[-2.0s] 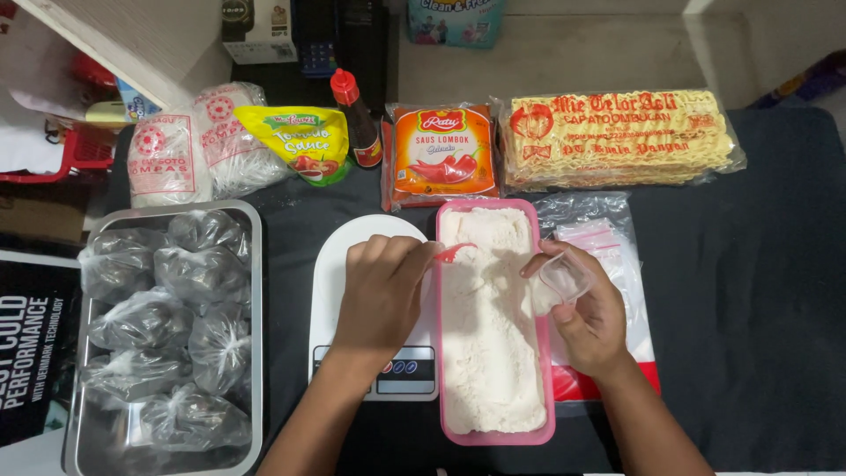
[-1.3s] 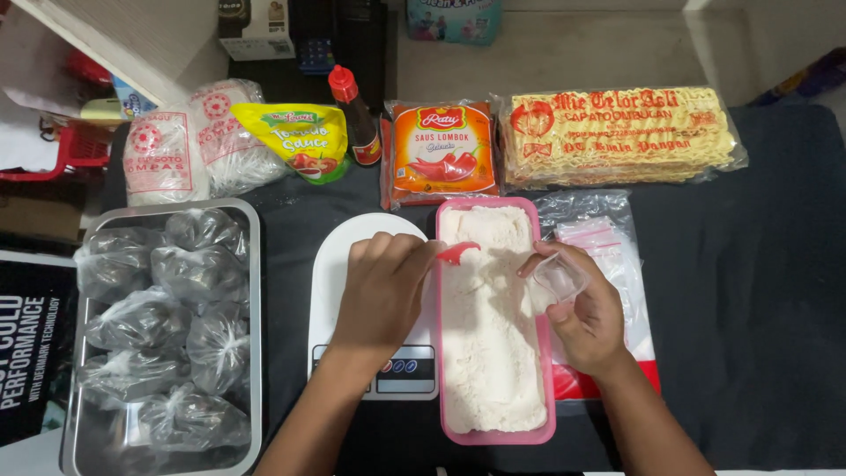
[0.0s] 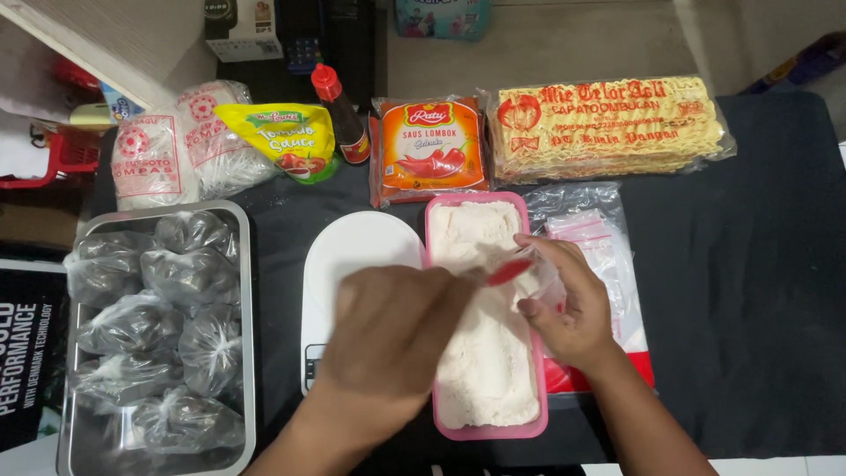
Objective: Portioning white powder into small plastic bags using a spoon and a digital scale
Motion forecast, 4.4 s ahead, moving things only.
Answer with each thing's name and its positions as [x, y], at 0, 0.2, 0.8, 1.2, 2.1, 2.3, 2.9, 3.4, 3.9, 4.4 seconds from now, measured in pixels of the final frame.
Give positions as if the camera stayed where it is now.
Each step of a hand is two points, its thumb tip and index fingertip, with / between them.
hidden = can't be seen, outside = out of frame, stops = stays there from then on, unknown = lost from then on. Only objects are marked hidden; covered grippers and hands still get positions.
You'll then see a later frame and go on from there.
small red plastic spoon: [494, 278] [435, 248] [469, 240] [436, 255] [438, 260] [436, 258] [441, 260] [474, 277] [510, 271] [474, 306]
small clear zip bag: [539, 278] [551, 270] [560, 262] [551, 271] [546, 272] [547, 272] [541, 273] [535, 288] [534, 284] [550, 272]
left hand: [457, 334]/[471, 278] [416, 256]/[420, 246] [445, 253]/[453, 240] [422, 262]/[424, 250] [418, 267]/[427, 255] [417, 265]/[426, 255] [417, 265]/[430, 253] [446, 290]/[457, 267] [488, 336]/[502, 281] [446, 315]/[467, 296]
right hand: [523, 302]/[523, 241] [550, 296]/[543, 232] [564, 283]/[554, 226] [550, 294]/[548, 238] [546, 296]/[538, 237] [546, 294]/[538, 237] [542, 297]/[534, 239] [512, 312]/[512, 249] [520, 310]/[515, 249] [551, 295]/[540, 235]

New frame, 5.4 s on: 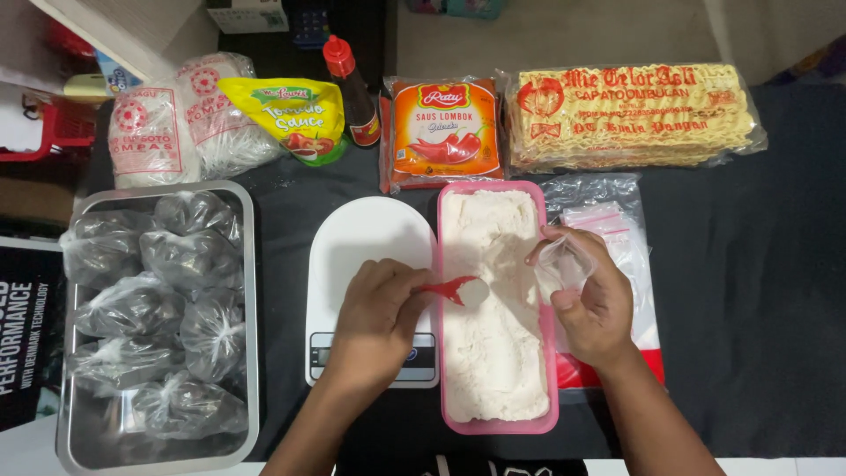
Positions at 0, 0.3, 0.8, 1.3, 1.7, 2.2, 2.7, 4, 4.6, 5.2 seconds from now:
small red plastic spoon: [447, 288] [445, 284] [445, 284] [445, 285] [444, 284] [444, 284] [439, 276] [475, 261] [469, 270] [464, 277]
small clear zip bag: [560, 268] [559, 269] [559, 268] [552, 276] [546, 280] [544, 280] [540, 281] [534, 275] [510, 289] [500, 292]
left hand: [424, 295]/[436, 278] [422, 294]/[436, 275] [416, 292]/[430, 276] [424, 291]/[432, 279] [418, 291]/[430, 274] [420, 290]/[430, 281] [420, 290]/[427, 269] [451, 312]/[448, 274] [478, 310]/[504, 288] [457, 318]/[486, 308]
right hand: [562, 295]/[547, 231] [559, 296]/[545, 232] [554, 297]/[554, 223] [548, 301]/[544, 236] [546, 304]/[535, 237] [543, 302]/[534, 236] [537, 306]/[527, 236] [524, 295]/[529, 234] [509, 311]/[508, 255] [529, 293]/[515, 277]

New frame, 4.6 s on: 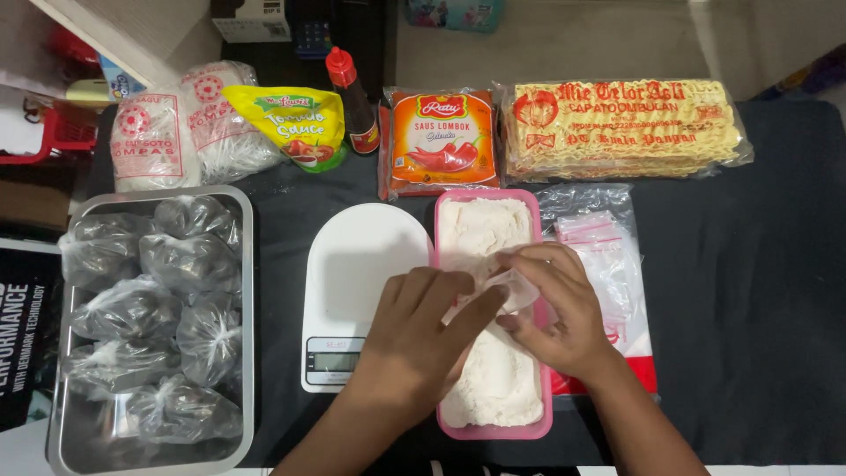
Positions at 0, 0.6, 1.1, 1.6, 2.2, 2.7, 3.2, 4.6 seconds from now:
small red plastic spoon: [467, 274] [462, 281] [462, 283] [458, 286] [454, 289] [484, 261] [457, 218] [436, 270]
small clear zip bag: [506, 294] [497, 296] [503, 305] [529, 292] [571, 285] [579, 279] [573, 283] [537, 286]
left hand: [475, 314]/[501, 292] [455, 321]/[483, 312] [475, 332]/[488, 312] [491, 307]/[521, 292] [450, 292]/[438, 301] [467, 288]/[479, 278] [443, 233]/[447, 226] [410, 268]/[414, 293]
right hand: [506, 315]/[505, 261] [525, 298]/[512, 282] [545, 310]/[518, 313] [519, 310]/[514, 259] [592, 323]/[557, 239] [590, 308]/[571, 249] [570, 311]/[572, 250] [524, 316]/[540, 249]

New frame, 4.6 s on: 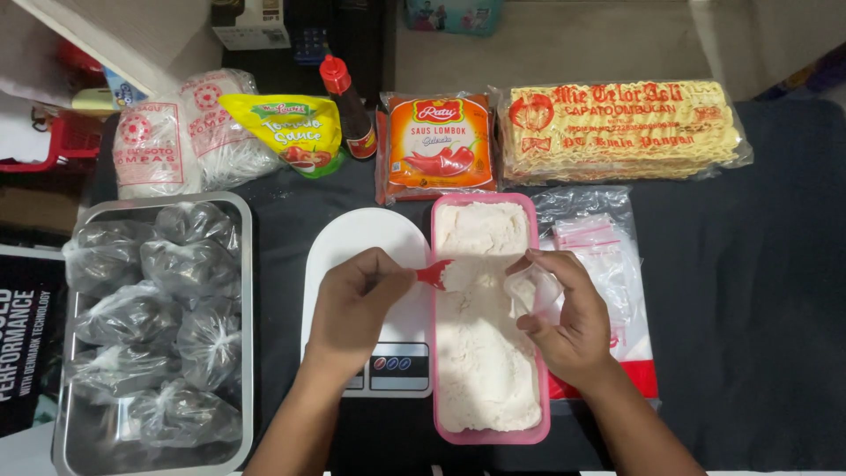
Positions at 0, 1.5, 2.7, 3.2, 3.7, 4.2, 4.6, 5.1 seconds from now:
small red plastic spoon: [431, 275] [446, 279] [503, 346] [505, 388] [517, 414] [469, 397] [454, 374] [458, 252]
small clear zip bag: [531, 291] [541, 287] [564, 295] [560, 295] [556, 295] [557, 294] [564, 294] [570, 294]
left hand: [405, 273]/[409, 297] [415, 288]/[411, 294] [475, 359]/[502, 352] [489, 378]/[479, 389] [510, 405]/[508, 415] [458, 381]/[466, 404] [443, 360]/[429, 366] [440, 231]/[444, 233]
right hand: [518, 320]/[534, 253] [562, 309]/[542, 246] [587, 322]/[562, 252] [581, 321]/[555, 251] [578, 320]/[552, 254] [579, 319]/[552, 252] [588, 315]/[559, 247] [608, 318]/[567, 243]

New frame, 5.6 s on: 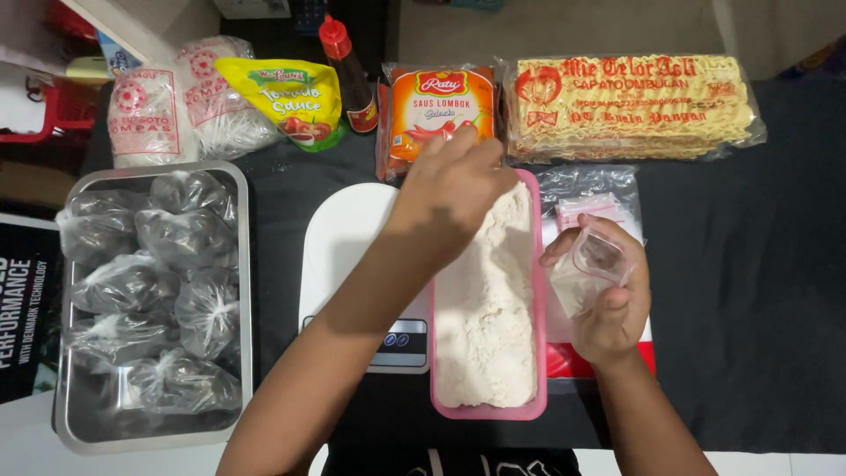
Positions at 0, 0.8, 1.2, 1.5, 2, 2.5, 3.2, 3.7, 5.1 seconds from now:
small red plastic spoon: hidden hidden hidden [471, 229] [462, 213] [453, 195] [520, 211] [474, 263] [520, 272]
small clear zip bag: [586, 270] [587, 268] [587, 268] [586, 268] [588, 267] [590, 267] [592, 266] [574, 278] [527, 278]
left hand: [499, 173]/[499, 193] [484, 196]/[496, 204] [473, 215]/[478, 215] [457, 219]/[466, 214] [460, 209]/[454, 223] [442, 216]/[448, 215] [500, 238]/[516, 239] [460, 287]/[477, 268] [520, 313]/[538, 284]
right hand: [627, 296]/[585, 216] [627, 294]/[589, 216] [623, 294]/[585, 216] [624, 291]/[586, 214] [628, 291]/[589, 214] [630, 292]/[592, 215] [631, 289]/[592, 214] [588, 309]/[576, 238] [526, 290]/[521, 238]

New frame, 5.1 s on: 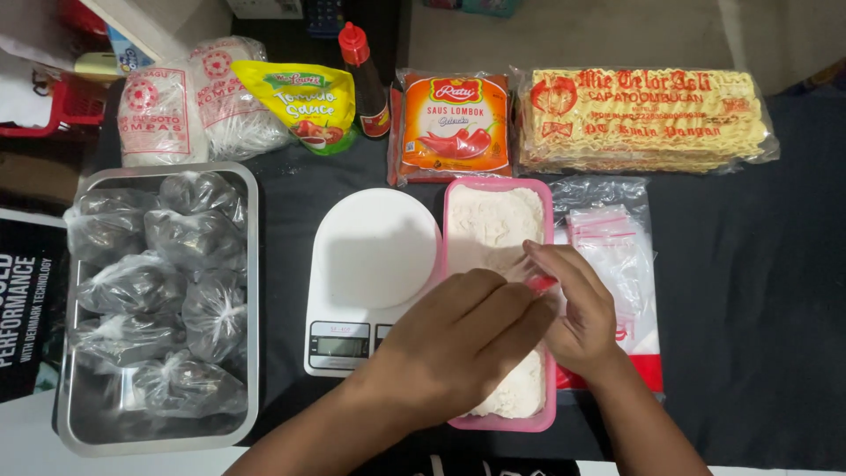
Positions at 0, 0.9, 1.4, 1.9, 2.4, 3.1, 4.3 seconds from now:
small red plastic spoon: [538, 284] [490, 286] [462, 284] [446, 266] hidden hidden [471, 291]
small clear zip bag: [539, 288] [573, 291] [560, 291] [517, 287] [543, 289] [559, 299] [522, 294]
left hand: [537, 326]/[556, 297] [457, 305]/[490, 289] [441, 284]/[455, 280] [404, 266]/[423, 266] [534, 310]/[551, 276] [524, 306]/[534, 308] [468, 319]/[505, 296]
right hand: [538, 301]/[533, 249] [586, 324]/[573, 250] [566, 323]/[559, 254] [523, 316]/[526, 249] [537, 320]/[531, 251] [551, 317]/[527, 257] [524, 327]/[514, 257]

